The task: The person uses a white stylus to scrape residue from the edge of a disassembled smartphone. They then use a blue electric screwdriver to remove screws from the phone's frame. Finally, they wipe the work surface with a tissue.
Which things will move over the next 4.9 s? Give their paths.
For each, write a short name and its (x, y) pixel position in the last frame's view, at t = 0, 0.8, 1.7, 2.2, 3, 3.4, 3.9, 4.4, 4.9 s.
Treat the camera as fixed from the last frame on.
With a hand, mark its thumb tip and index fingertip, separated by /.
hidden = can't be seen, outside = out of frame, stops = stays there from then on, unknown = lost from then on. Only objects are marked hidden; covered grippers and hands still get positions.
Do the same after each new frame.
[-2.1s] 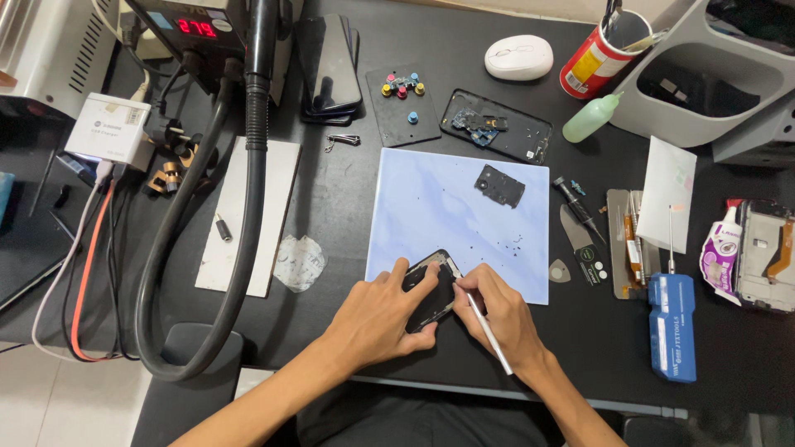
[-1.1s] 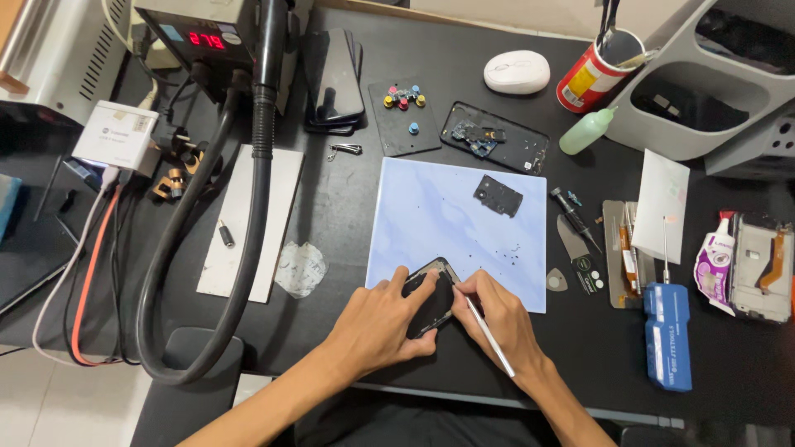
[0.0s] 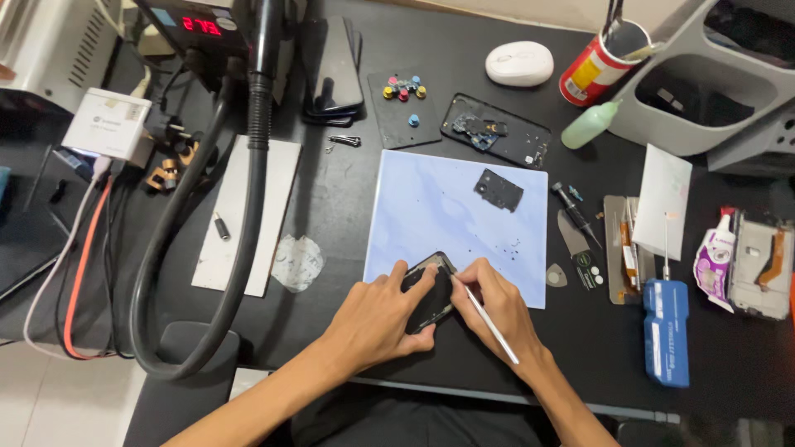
black disassembled smartphone frame: (422, 296) (424, 296) (429, 296) (436, 311) (432, 316) (434, 314) (437, 309) (434, 288) (429, 280)
white stylus scraper tool: (488, 320) (492, 326) (489, 292) (495, 294) (481, 303) (485, 298) (492, 293) (504, 295) (509, 285)
left hand: (428, 333)/(429, 267) (429, 336)/(428, 268) (426, 335)/(431, 269) (427, 345)/(441, 286) (427, 355)/(438, 292) (424, 356)/(441, 292) (439, 353)/(449, 285) (435, 328)/(437, 257) (433, 318)/(433, 246)
right hand: (454, 285)/(466, 283) (455, 290)/(466, 286) (461, 277)/(463, 257) (461, 280)/(469, 272) (463, 282)/(469, 279) (466, 279)/(468, 278) (475, 272)/(479, 271) (487, 266)/(490, 272) (482, 260)/(492, 259)

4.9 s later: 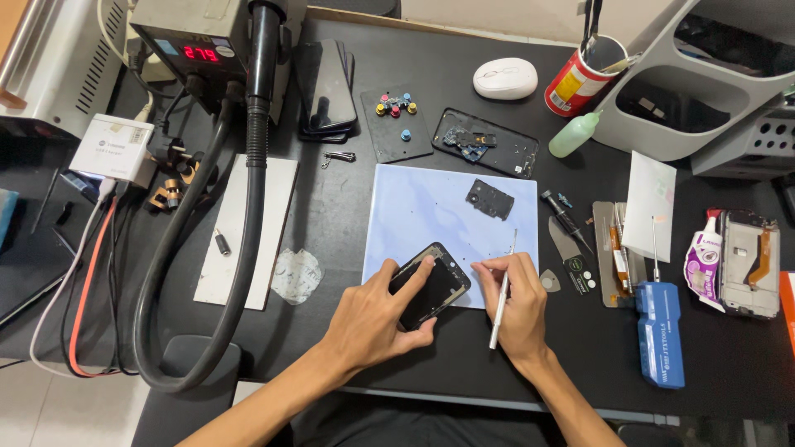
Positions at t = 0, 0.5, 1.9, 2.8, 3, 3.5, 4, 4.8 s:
black disassembled smartphone frame: (425, 288) (436, 310) (432, 306) (432, 307) (429, 303) (419, 289) stops
white stylus scraper tool: (503, 291) (491, 303) (493, 301) (489, 301) (486, 301) (487, 310) (481, 306) (482, 301)
left hand: (430, 326)/(428, 255) (439, 349)/(447, 285) (436, 344)/(442, 279) (434, 345)/(441, 280) (432, 340)/(437, 274) (424, 323)/(422, 257) stops
right hand: (476, 267)/(486, 265) (455, 292)/(468, 278) (468, 289)/(467, 278) (466, 290)/(466, 279) (459, 291)/(462, 275) (472, 287)/(470, 276) (459, 288)/(468, 276) (467, 282)/(466, 278)

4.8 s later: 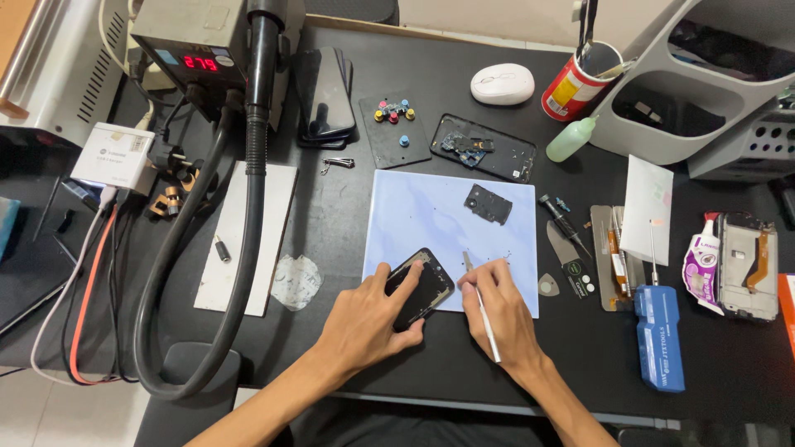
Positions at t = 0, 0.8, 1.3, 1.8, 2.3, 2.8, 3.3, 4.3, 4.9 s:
white stylus scraper tool: (482, 307) (481, 338) (482, 339) (503, 363) (479, 342) stops
right hand: (467, 288)/(466, 284) (459, 319)/(468, 312) (458, 318)/(468, 315) (486, 338)/(502, 333) (458, 319)/(464, 315) (461, 318)/(470, 312) stops

